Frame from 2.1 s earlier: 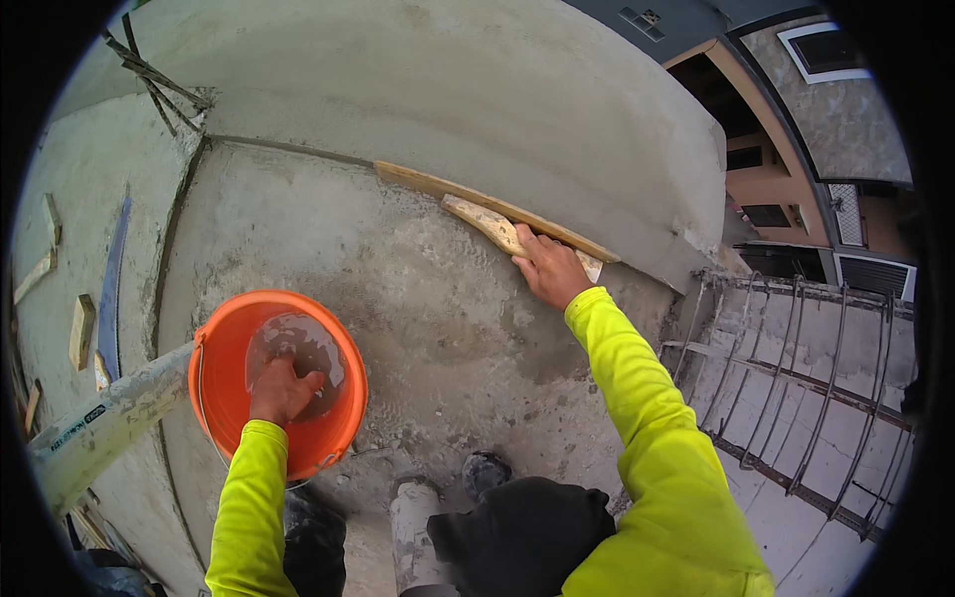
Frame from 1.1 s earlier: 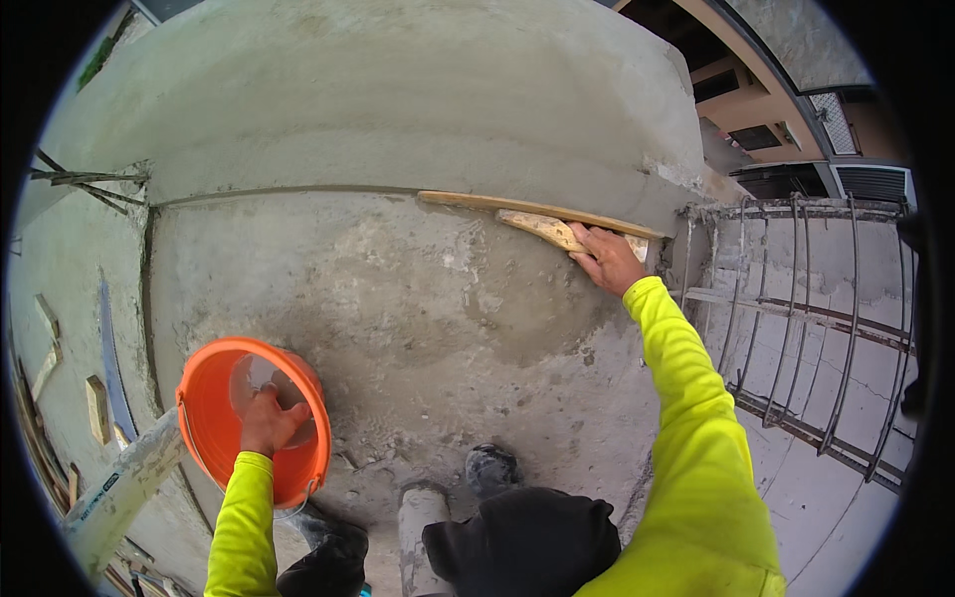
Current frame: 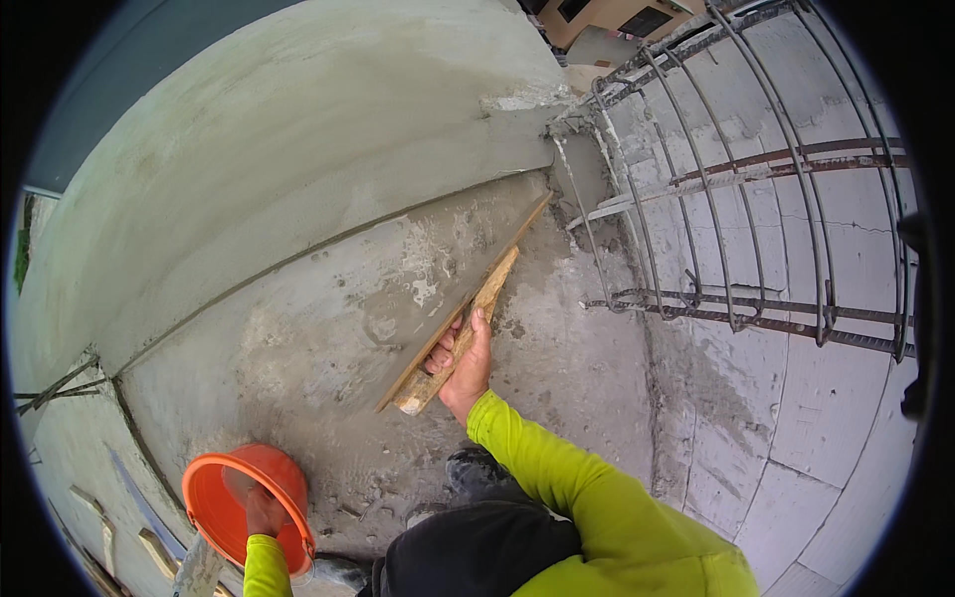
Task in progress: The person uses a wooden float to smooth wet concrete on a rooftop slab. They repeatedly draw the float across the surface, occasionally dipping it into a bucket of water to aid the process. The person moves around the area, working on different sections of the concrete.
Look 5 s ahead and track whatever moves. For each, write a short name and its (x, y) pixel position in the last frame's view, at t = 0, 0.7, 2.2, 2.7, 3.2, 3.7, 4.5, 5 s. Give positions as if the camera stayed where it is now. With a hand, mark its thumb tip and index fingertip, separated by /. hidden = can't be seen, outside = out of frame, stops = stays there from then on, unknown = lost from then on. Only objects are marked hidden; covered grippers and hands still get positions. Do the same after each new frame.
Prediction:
wooden float: (466, 306) (471, 289) (409, 244) (167, 346) (270, 271) (182, 343) (199, 305) (480, 211)
left hand: (278, 493)/(274, 487) (282, 492)/(278, 483) (304, 479)/(277, 476) (307, 472)/(285, 473) (312, 466)/(293, 463) (309, 472)/(291, 467) (312, 475)/(291, 469) (306, 478)/(278, 473)
right hand: (484, 306)/(459, 326) (491, 317)/(479, 327) (413, 240)/(421, 254) (159, 353)/(179, 342) (297, 284)/(316, 277) (180, 345)/(200, 317) (203, 310)/(224, 287) (494, 218)/(498, 230)

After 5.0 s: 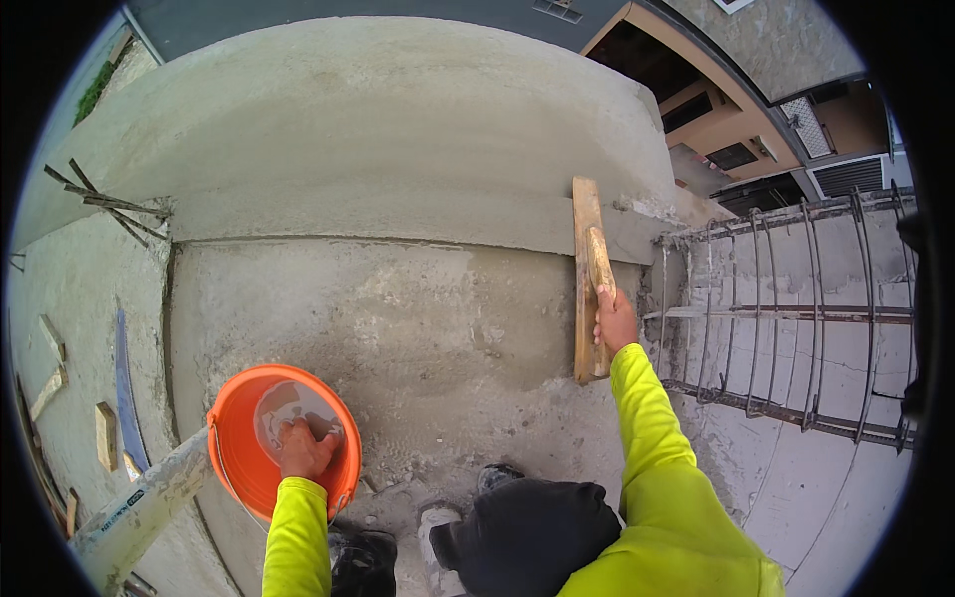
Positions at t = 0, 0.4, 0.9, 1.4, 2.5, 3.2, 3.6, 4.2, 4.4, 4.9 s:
wooden float: (591, 278) (582, 279) (574, 277) (584, 296) (540, 263) (367, 248) (284, 243) (519, 262) (553, 287) (589, 370)
left hand: (335, 437)/(302, 421) (328, 436)/(296, 422) (322, 433)/(293, 424) (321, 432)/(293, 424) (332, 436)/(303, 431) (350, 433)/(320, 426) (351, 424)/(324, 421) (329, 435)/(306, 430) (320, 438)/(295, 429) (275, 429)/(255, 415)
right hand: (601, 287)/(596, 298) (589, 287)/(584, 302) (582, 285)/(576, 298) (589, 305)/(584, 319) (544, 271)/(526, 267) (358, 258)/(334, 259) (257, 256)/(248, 263) (524, 270)/(513, 273) (565, 294)/(555, 297) (595, 395)/(601, 378)

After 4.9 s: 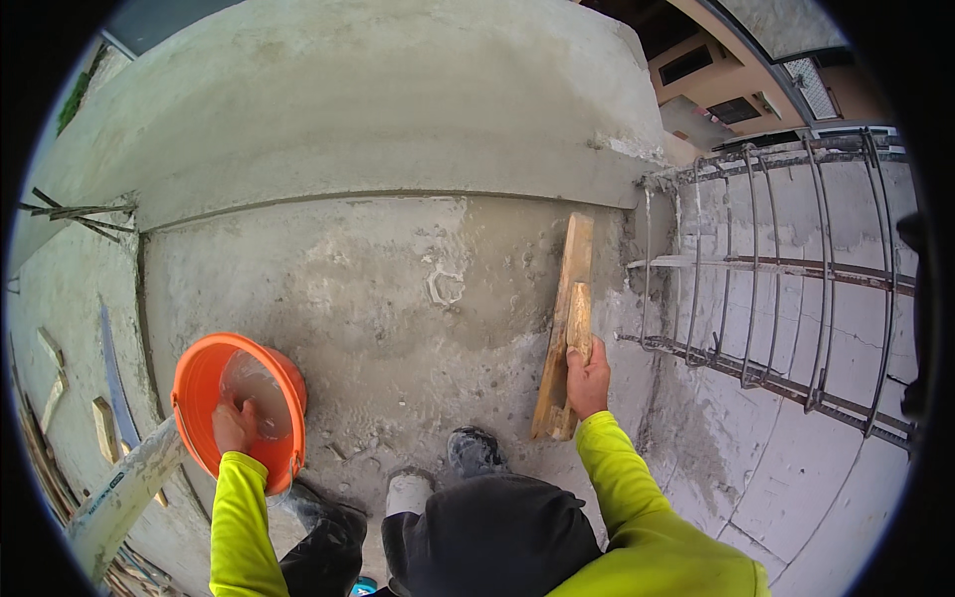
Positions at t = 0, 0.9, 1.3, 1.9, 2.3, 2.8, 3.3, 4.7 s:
wooden float: (566, 325) (520, 350) (556, 321) (567, 349) (516, 367) (593, 287) (594, 282) (479, 245)
left hand: (248, 401)/(231, 389) (252, 384)/(264, 391) (251, 397)/(249, 406) (249, 393)/(244, 395) (269, 410)/(271, 419) (253, 413)/(255, 419) stops
right hand: (573, 353)/(580, 334) (532, 391)/(538, 347) (556, 346)/(578, 313) (566, 364)/(592, 334) (531, 398)/(542, 359) (598, 298)/(623, 278) (594, 292)/(618, 272) (481, 269)/(503, 223)

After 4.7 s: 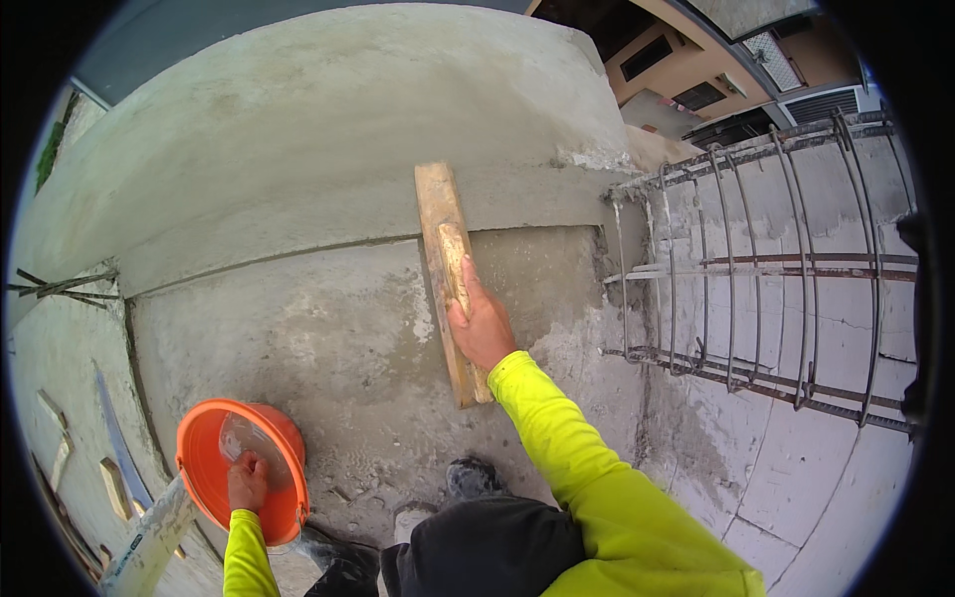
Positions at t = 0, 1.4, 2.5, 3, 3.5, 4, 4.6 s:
wooden float: (452, 282) (278, 272) (468, 335) (425, 220) (217, 238) (176, 239) (195, 247)
left hand: (258, 462)/(261, 466) (305, 443)/(284, 433) (226, 337)/(245, 350) (362, 346)/(296, 351) (381, 347)/(310, 347) (387, 346)/(318, 342) (389, 343)/(322, 340)
right hand: (457, 306)/(473, 257) (288, 283)/(276, 234) (496, 372)/(493, 326) (456, 230)/(437, 192) (245, 222)/(224, 205) (200, 228)/(185, 209) (191, 243)/(173, 220)

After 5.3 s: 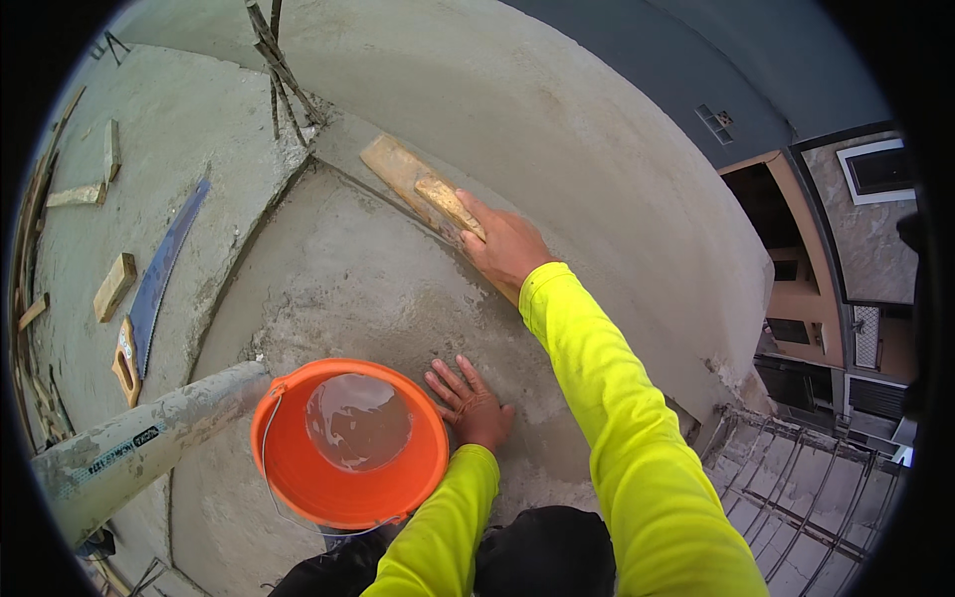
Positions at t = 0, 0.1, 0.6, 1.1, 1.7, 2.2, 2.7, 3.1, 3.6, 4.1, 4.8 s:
wooden float: (445, 212) (502, 234) (531, 289) (679, 414) (641, 366) (619, 349) (587, 313) (536, 255) (455, 202) (444, 202) (452, 254)
left hand: (511, 407)/(453, 361) (510, 408)/(452, 360) (501, 407)/(442, 357) (486, 401)/(431, 350) (483, 400)/(429, 347) (493, 403)/(437, 351) (501, 404)/(444, 355) (514, 405)/(458, 358) (524, 404)/(471, 360) (520, 405)/(469, 360) (514, 405)/(458, 359)
right hand: (476, 240)/(473, 200) (528, 264)/(529, 223) (554, 319)/(565, 272) (678, 418)/(700, 402) (642, 384)/(664, 356) (623, 367)/(645, 332) (603, 344)/(609, 303) (569, 277)/(559, 236) (466, 197)/(454, 157) (468, 209)/(455, 169) (456, 307)/(443, 269)

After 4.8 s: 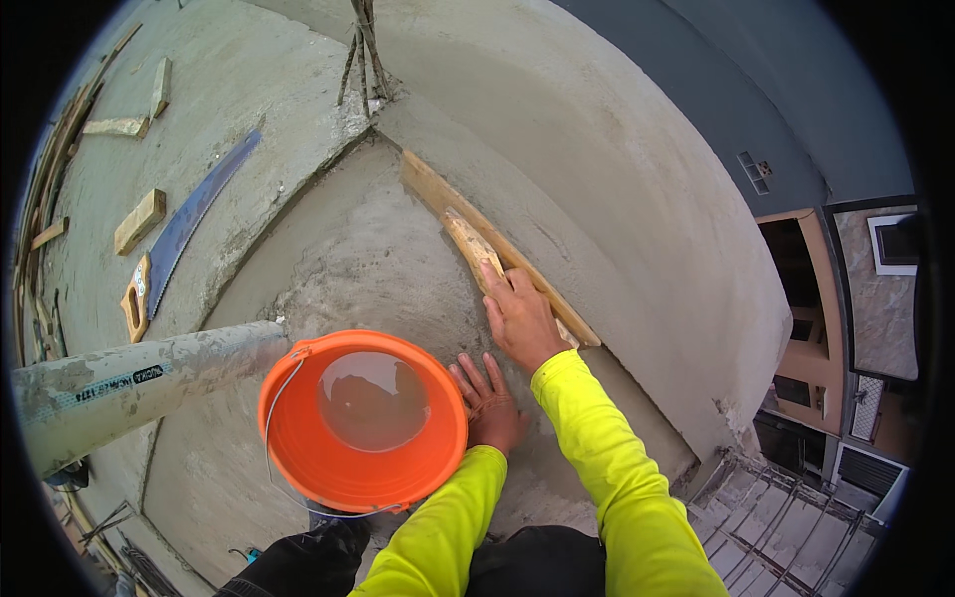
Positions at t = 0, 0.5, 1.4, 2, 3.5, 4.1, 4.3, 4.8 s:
wooden float: (498, 251) (593, 343) (666, 426) (639, 417) (575, 586) outside hidden hidden
orange plastic bucket: (363, 421) (363, 421) (363, 421) (363, 421) (366, 417) outside hidden hidden
left hand: (527, 414)/(481, 358) (520, 414)/(473, 355) (501, 404)/(459, 344) (507, 406)/(463, 346) (311, 491)/(303, 487) outside unknown
right hand: (493, 305)/(488, 264) (593, 390)/(595, 353) (664, 446)/(675, 429) (633, 455)/(655, 431) outside outside unknown

